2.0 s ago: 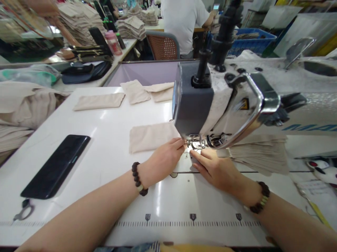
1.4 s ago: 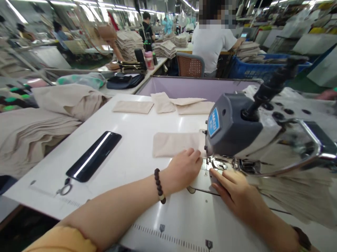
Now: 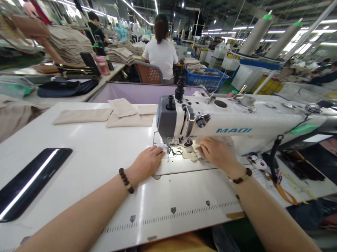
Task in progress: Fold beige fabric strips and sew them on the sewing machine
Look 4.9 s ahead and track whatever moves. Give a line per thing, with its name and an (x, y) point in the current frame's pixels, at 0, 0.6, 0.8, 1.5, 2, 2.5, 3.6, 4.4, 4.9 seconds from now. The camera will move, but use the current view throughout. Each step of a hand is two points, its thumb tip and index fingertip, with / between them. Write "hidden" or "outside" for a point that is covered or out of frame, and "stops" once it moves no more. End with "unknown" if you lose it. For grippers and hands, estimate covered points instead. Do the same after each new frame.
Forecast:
beige fabric piece: hidden (218, 163) (221, 171) (208, 210) (158, 194) (152, 196) (149, 187) (151, 187) (152, 187)
left hand: (162, 157)/(165, 156) (174, 168)/(180, 161) (193, 182)/(200, 176) (168, 225)/(186, 227) (120, 208)/(120, 219) (106, 212)/(116, 209) (120, 198)/(119, 175) (120, 195)/(127, 184) (121, 196)/(127, 185)

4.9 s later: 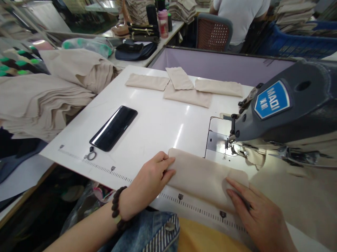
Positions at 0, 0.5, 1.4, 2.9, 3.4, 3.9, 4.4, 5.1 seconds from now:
beige fabric piece: (205, 178) (203, 177) (200, 176) (198, 174) (198, 170) (213, 145) (215, 136) (217, 132)
left hand: (172, 169)/(177, 161) (173, 167)/(176, 161) (175, 167)/(174, 160) (185, 177)/(180, 151) (200, 186)/(198, 168) (222, 156)/(222, 149) (225, 152)/(225, 142) (223, 147)/(220, 141)
right hand: (234, 192)/(227, 181) (233, 190)/(225, 181) (234, 186)/(228, 177) (206, 190)/(200, 172) (207, 187)/(206, 168) (237, 171)/(222, 159) (239, 167)/(223, 154) (239, 165)/(224, 150)

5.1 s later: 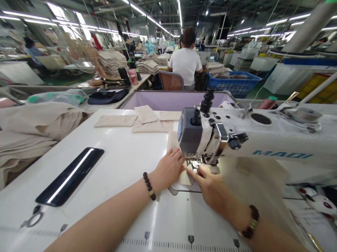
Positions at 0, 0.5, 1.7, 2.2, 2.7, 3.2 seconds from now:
beige fabric piece: (179, 154) (178, 153) (176, 145) (168, 149) (159, 180) (162, 168)
left hand: (186, 166)/(184, 162) (186, 165)/(184, 162) (187, 169)/(187, 167) (188, 174)/(185, 171) (189, 193)/(182, 196) unknown
right hand: (201, 179)/(187, 169) (201, 178)/(188, 169) (199, 178)/(190, 169) (201, 179)/(191, 172) (200, 188)/(194, 191) (199, 182)/(190, 179)

